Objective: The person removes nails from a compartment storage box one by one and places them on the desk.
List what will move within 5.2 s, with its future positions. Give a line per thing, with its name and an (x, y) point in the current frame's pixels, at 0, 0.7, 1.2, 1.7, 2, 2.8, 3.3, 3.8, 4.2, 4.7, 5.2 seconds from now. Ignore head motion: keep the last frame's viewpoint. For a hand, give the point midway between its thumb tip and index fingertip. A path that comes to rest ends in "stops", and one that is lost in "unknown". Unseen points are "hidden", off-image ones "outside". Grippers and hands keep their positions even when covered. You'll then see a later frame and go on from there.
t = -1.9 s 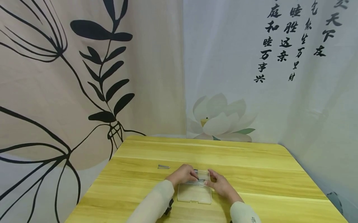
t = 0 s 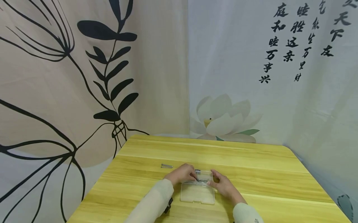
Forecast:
thin metal nail: hidden hidden hidden hidden (203, 185) (186, 172) (170, 171) (170, 173) stops
left hand: (194, 180) (196, 185) (196, 184) (196, 185) (197, 184) (180, 171) (165, 172) (164, 173) (166, 172) (165, 169) (179, 169)

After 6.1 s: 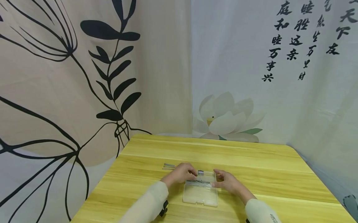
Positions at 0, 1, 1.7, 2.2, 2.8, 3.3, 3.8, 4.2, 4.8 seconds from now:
thin metal nail: hidden hidden hidden hidden (200, 180) (191, 170) (175, 165) (167, 169) (169, 170)
left hand: (193, 177) (195, 180) (195, 182) (194, 181) (193, 179) (182, 169) (166, 165) (159, 170) (161, 171)

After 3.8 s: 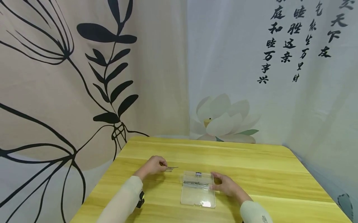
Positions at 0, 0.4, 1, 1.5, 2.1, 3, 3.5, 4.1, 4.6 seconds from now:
thin metal nail: (172, 167) (165, 171) stops
left hand: (164, 167) (156, 172) (159, 173) (157, 170) (176, 165) (196, 182) stops

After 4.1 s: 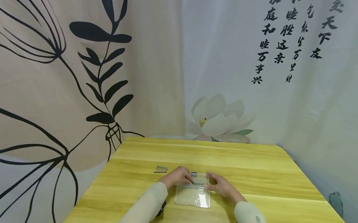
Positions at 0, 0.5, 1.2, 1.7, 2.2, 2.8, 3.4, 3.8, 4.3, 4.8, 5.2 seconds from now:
thin metal nail: hidden hidden hidden hidden hidden (199, 184) (198, 182) (195, 177) (186, 172) (174, 166) (163, 168)
left hand: (189, 183) (188, 183) (189, 183) (188, 184) (192, 183) (192, 184) (190, 180) (187, 174) (178, 169) (165, 164) (155, 166)

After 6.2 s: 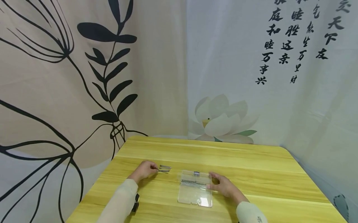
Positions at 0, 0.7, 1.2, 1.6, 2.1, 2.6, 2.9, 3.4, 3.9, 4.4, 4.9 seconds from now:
left hand: (155, 171) (155, 169) (155, 174) (156, 171) (160, 165) (174, 164) (181, 167) (189, 174) (191, 180) stops

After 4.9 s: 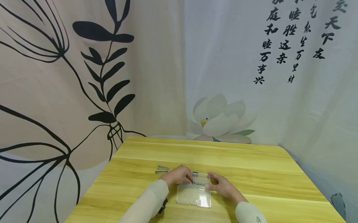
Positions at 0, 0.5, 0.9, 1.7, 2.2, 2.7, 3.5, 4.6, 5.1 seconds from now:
thin metal nail: hidden hidden (198, 184) (196, 173) (177, 165) (162, 168) (161, 175) stops
left hand: (189, 183) (189, 183) (190, 182) (188, 175) (170, 165) (154, 169) (153, 175) (158, 167) (168, 163)

